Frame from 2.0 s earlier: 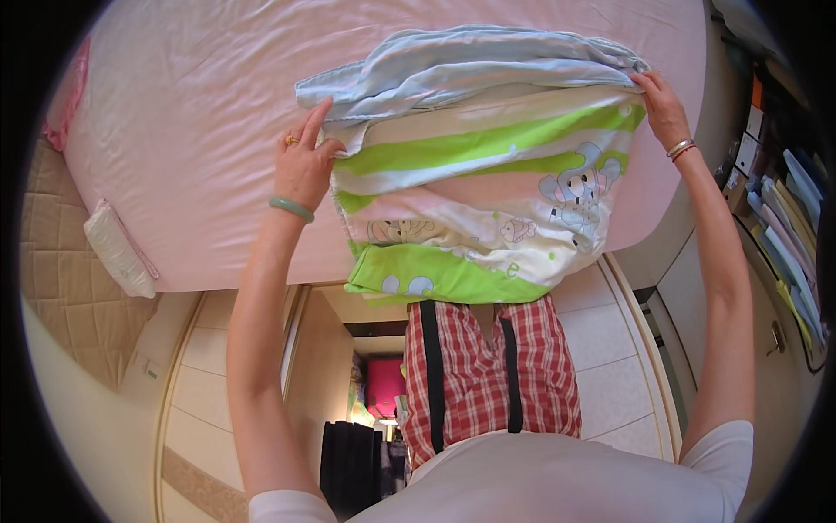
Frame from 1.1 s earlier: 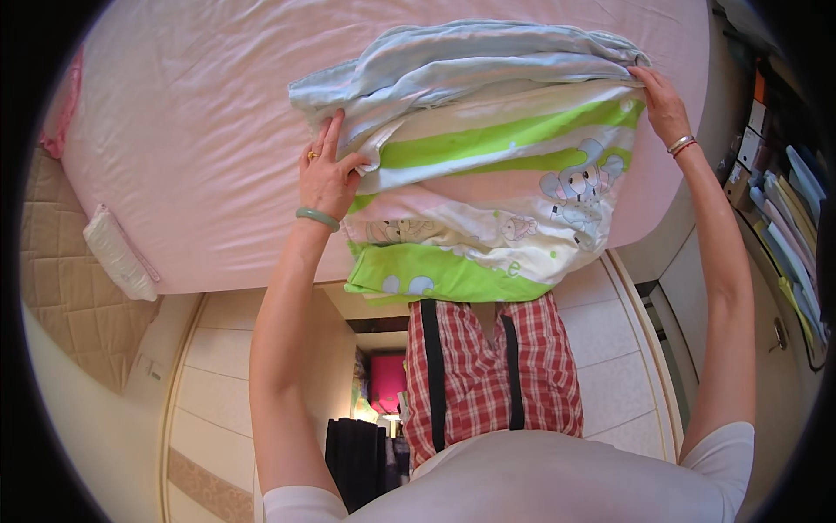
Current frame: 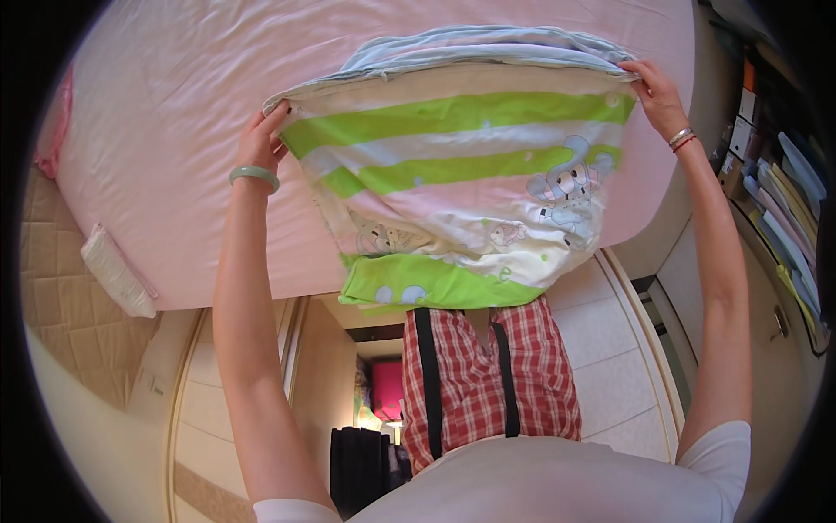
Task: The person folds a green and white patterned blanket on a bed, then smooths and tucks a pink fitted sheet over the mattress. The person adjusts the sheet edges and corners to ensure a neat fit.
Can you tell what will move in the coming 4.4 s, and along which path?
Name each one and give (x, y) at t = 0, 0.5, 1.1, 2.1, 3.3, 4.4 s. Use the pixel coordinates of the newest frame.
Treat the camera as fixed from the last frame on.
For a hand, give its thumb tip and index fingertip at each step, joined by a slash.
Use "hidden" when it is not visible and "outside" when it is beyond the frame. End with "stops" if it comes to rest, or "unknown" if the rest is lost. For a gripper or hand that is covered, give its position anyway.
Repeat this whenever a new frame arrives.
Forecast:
green and white patterned blanket: (464, 170) (461, 193) (489, 394) hidden (446, 170) (444, 131)
left hand: (282, 104)/(284, 102) (267, 215)/(263, 208) (282, 442)/(276, 436) unknown
right hand: (635, 78)/(625, 65) (663, 123)/(659, 113) (665, 368)/(671, 347) unknown

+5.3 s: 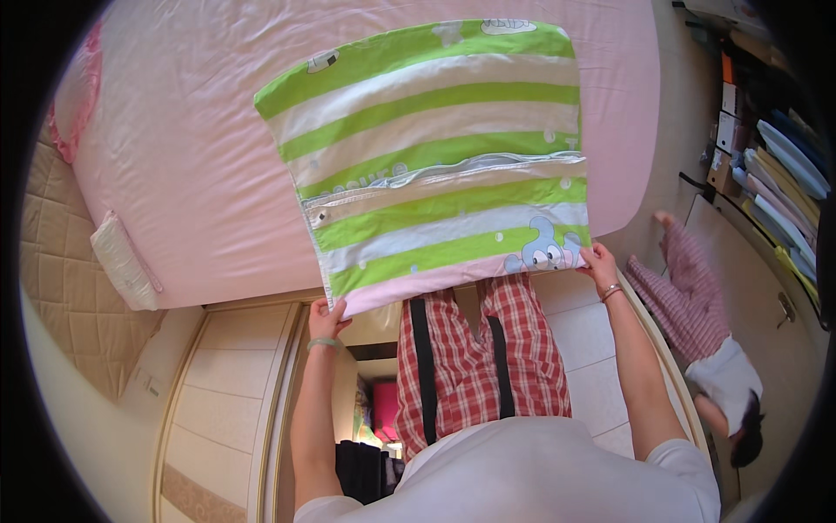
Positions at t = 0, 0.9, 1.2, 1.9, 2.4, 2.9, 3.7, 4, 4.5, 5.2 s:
green and white patterned blanket: (438, 160) (423, 104) (426, 108) (443, 185) (445, 192) (446, 180) (469, 180) (505, 146) (456, 125) (449, 169)
left hand: (342, 300)/(330, 298) (274, 153)/(252, 167) (295, 190)/(288, 193) (377, 158)/(370, 122) (361, 167)/(356, 155) (388, 148)/(377, 132) (438, 137)/(423, 145) (368, 44)/(377, 63) (367, 221)/(364, 214) (395, 127)/(380, 127)
right hand: (581, 248)/(581, 247) (561, 100)/(576, 105) (574, 138)/(573, 147) (550, 146)/(552, 139) (577, 176)/(582, 161) (587, 153)/(590, 153) (497, 258)/(484, 245) (641, 193)/(612, 170) (512, 221)/(510, 209) (508, 119)/(516, 125)

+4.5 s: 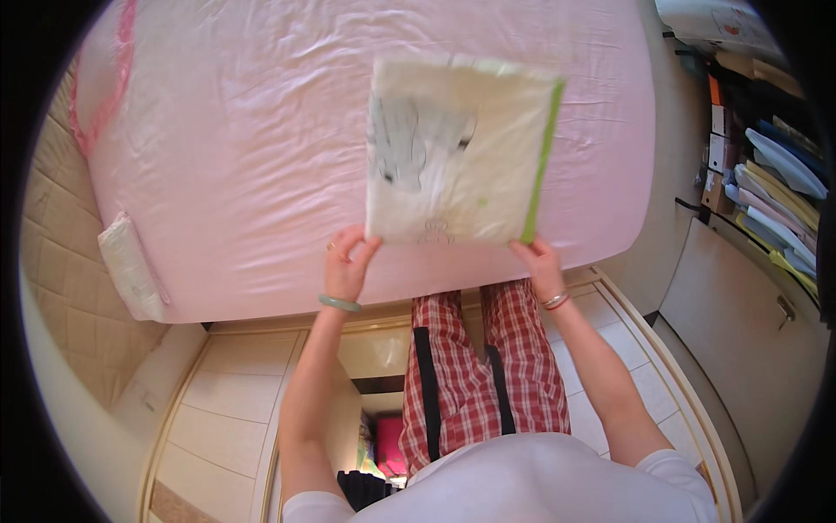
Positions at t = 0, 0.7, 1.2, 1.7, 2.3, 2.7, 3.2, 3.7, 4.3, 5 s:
green and white patterned blanket: (460, 154) (453, 198) (444, 198) (473, 202) (476, 230) (471, 236) (474, 254) (275, 273) (166, 262) (156, 234)
left hand: (377, 242)/(374, 236) (404, 158)/(389, 158) (397, 238)/(384, 240) (423, 248)/(415, 251) (420, 254)/(414, 255) (435, 266)/(433, 269) (427, 265)/(427, 271) (259, 335)/(264, 319) (212, 304)/(209, 316) (226, 289)/(195, 285)
right hand: (513, 244)/(511, 233) (507, 150)/(515, 157) (484, 225)/(496, 218) (499, 252)/(505, 241) (517, 208)/(532, 185) (508, 218)/(516, 206) (498, 209)/(507, 200) (244, 217)/(262, 195) (164, 201)/(147, 152) (189, 158)/(177, 114)

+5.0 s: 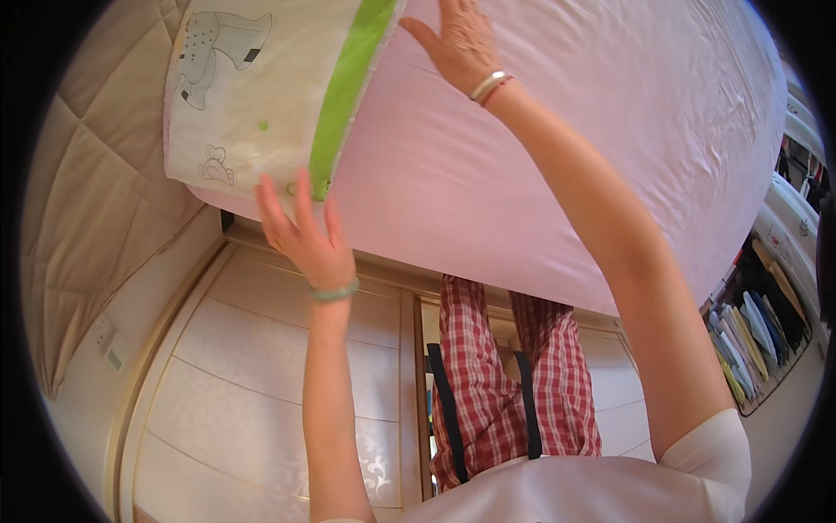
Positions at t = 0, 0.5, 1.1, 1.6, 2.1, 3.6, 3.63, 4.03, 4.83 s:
pink fitted sheet: (607, 92) (607, 92) (608, 107) (585, 127) (632, 158) (644, 188) (642, 187) (616, 171) (615, 162)
left hand: (335, 197)/(301, 169) (351, 229)/(326, 203) (440, 163)/(448, 132) (468, 307)/(482, 282) (560, 160)/(583, 137) (489, 332)/(500, 309) (488, 337)/(497, 315) (589, 248)/(605, 241) (573, 261)/(591, 249)
right hand: (407, 19)/outside (371, 208)/(345, 172) (498, 192)/(486, 167) (506, 302)/(493, 274) (585, 128)/(605, 105) (659, 255)/(674, 252) (658, 262)/(672, 260) (644, 319)/(651, 323) (610, 178)/(627, 159)

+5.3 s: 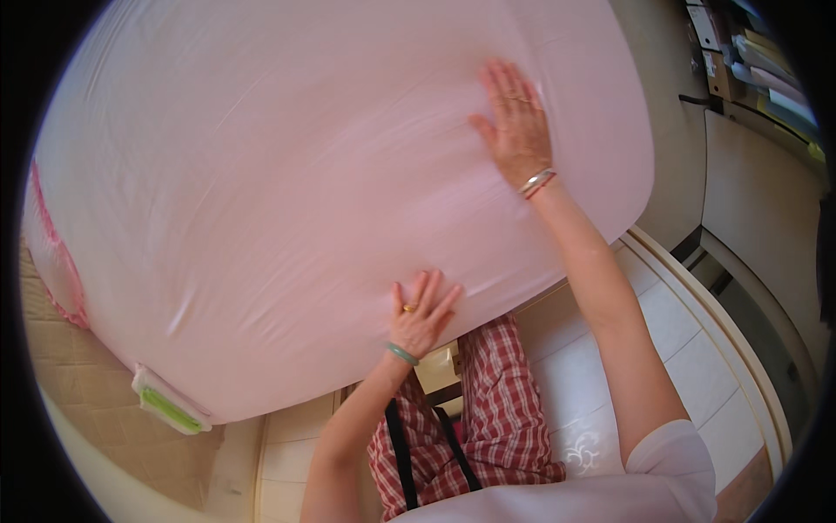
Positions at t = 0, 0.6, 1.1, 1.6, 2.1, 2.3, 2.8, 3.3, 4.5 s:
pink fitted sheet: (327, 177) (327, 130) (296, 146) (220, 197) (208, 209) (184, 208) (178, 185) (173, 170) (154, 106)
left hand: (451, 313)/(457, 285) (475, 281)/(493, 252) (515, 332)/(528, 307) (417, 253)/(379, 231) (511, 270)/(504, 251) (399, 190)/(366, 176) (408, 71)/(352, 77) (425, 25)/(389, 27) outside
right hand: (480, 116)/(495, 72) (597, 143)/(600, 132) (598, 137)/(585, 154) (534, 168)/(527, 171) (526, 136)/(521, 113) (380, 75)/(347, 57) outside outside outside

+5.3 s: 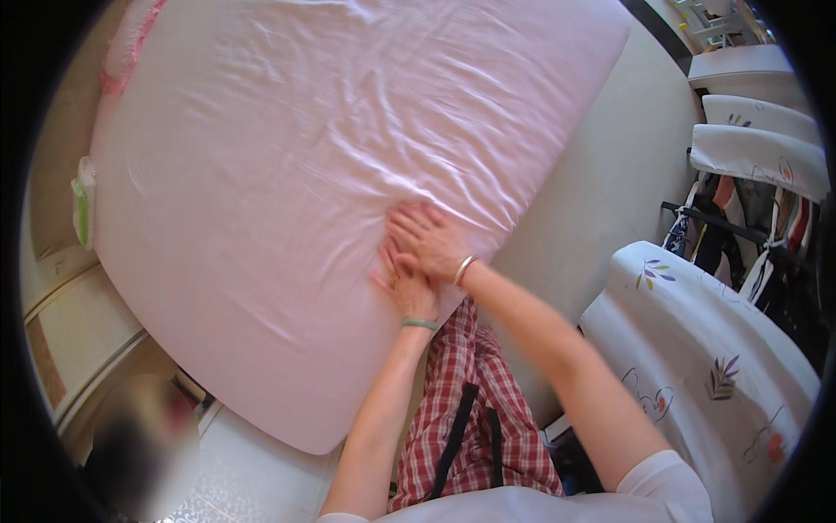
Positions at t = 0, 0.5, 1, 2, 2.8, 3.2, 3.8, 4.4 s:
pink fitted sheet: (313, 163) (334, 111) (371, 66) outside outside outside (348, 7) (337, 25)
left hand: (436, 261)/(412, 236) (544, 195)/(544, 160) (511, 155)/(487, 117) (608, 53)/(596, 22) outside outside (609, 19)/(601, 16) (631, 21)/(628, 23)
right hand: (403, 255)/(394, 221) (583, 99)/(592, 69) (510, 107)/(495, 74) (610, 37)/(594, 14) outside outside outside outside

